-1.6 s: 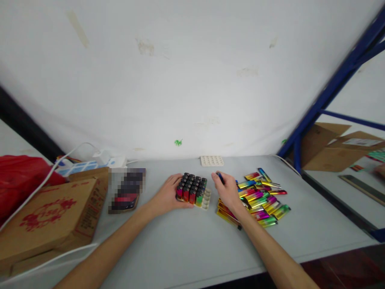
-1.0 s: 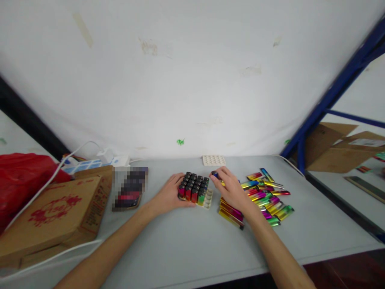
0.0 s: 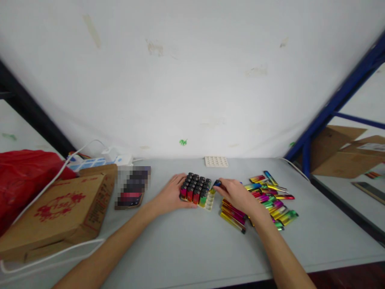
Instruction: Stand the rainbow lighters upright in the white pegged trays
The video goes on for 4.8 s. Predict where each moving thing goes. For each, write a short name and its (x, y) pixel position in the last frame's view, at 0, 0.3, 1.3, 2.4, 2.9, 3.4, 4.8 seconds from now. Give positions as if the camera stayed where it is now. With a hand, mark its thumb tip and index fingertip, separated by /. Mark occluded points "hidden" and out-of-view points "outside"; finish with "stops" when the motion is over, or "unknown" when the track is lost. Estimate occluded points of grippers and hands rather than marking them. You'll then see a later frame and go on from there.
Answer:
green and gold lighter: hidden hidden hidden (257, 215) (239, 177) (227, 173) (216, 184)
left hand: (196, 209)/(194, 179) (195, 209)/(194, 179) (198, 205)/(195, 178) (198, 204)/(194, 179) (198, 200)/(195, 179) stops
right hand: (213, 187)/(217, 192) (213, 190)/(215, 191) (251, 226)/(247, 203) (266, 218)/(259, 213) (237, 166)/(236, 173) (216, 165)/(222, 179) (212, 177)/(223, 186)

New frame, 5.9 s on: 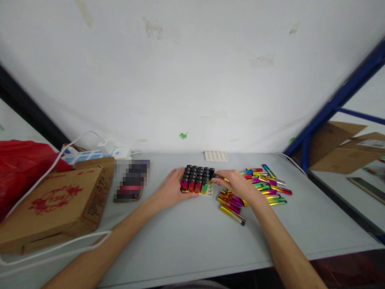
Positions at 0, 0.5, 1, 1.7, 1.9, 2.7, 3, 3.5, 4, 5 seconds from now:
silver and gold lighter: (233, 215) (233, 215) (233, 214) (234, 174) (233, 166) (229, 175) (228, 176) (228, 175) (220, 182) (211, 183)
right hand: (210, 178)/(218, 185) (215, 179)/(220, 183) (243, 224)/(240, 219) (243, 165)/(237, 164) (232, 156)/(228, 157) (225, 160)/(230, 183) (223, 165)/(228, 182) (227, 161)/(223, 181) (214, 178)/(217, 181) (214, 182)/(218, 185)

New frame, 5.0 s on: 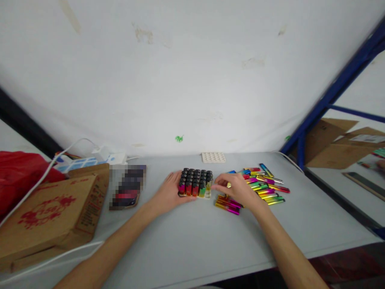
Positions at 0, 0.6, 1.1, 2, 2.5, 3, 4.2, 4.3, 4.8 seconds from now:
blue and gold lighter: hidden (228, 175) (231, 161) (221, 178) (220, 180) hidden (209, 188) stops
right hand: (211, 184)/(216, 187) (231, 174)/(225, 173) (231, 166)/(231, 163) (219, 162)/(218, 183) (217, 168)/(221, 186) unknown

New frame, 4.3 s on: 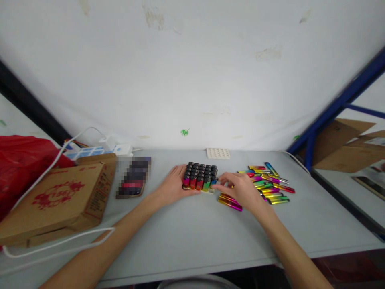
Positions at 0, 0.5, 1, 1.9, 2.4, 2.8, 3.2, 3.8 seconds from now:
magenta and gold lighter: (230, 204) (233, 205) (245, 180) (226, 176) (227, 178) (226, 177) (226, 178) (214, 186)
right hand: (214, 183)/(220, 186) (239, 207)/(236, 203) (246, 182)/(243, 180) (223, 162)/(224, 181) (224, 167)/(227, 184) (224, 163)/(224, 184) (225, 177)/(222, 178) (215, 187)/(214, 185)

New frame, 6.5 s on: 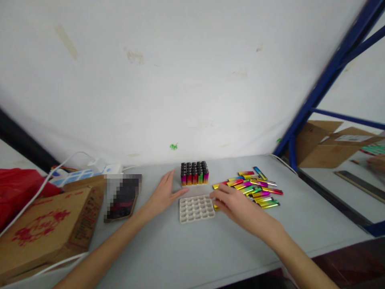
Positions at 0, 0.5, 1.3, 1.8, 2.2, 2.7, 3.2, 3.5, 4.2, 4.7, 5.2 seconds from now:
red and gold lighter: (220, 185) (220, 185) (211, 172) (209, 176) (207, 186) (205, 187) (193, 192) (188, 193) stops
red and gold lighter: hidden hidden hidden hidden hidden hidden hidden (220, 183) (221, 184) (220, 173) (210, 183)
right hand: (214, 201)/(209, 202) (235, 182)/(232, 184) (214, 164)/(213, 162) (200, 172)/(203, 180) (196, 182)/(208, 193) (194, 183)/(205, 194) (190, 187)/(199, 195) (188, 193)/(193, 196) (221, 181)/(219, 180) (220, 176)/(218, 174) (207, 172)/(206, 175)

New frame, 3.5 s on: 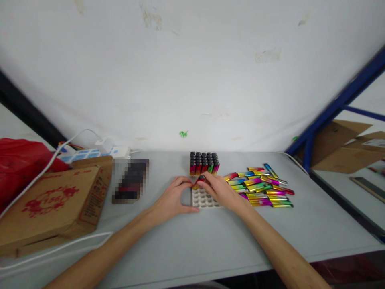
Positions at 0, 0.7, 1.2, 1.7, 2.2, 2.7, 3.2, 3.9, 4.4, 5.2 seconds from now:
red and gold lighter: (231, 177) (230, 177) (231, 166) (223, 175) (218, 179) (218, 180) (210, 184) (199, 187) (196, 185) (196, 185)
right hand: (197, 183)/(201, 186) (231, 174)/(228, 173) (230, 169)/(228, 167) (222, 164)/(217, 166) (206, 173)/(217, 187) (207, 176)/(215, 187) (203, 178)/(210, 187) (193, 191)/(199, 191) (213, 177)/(216, 184) (232, 170)/(231, 170)

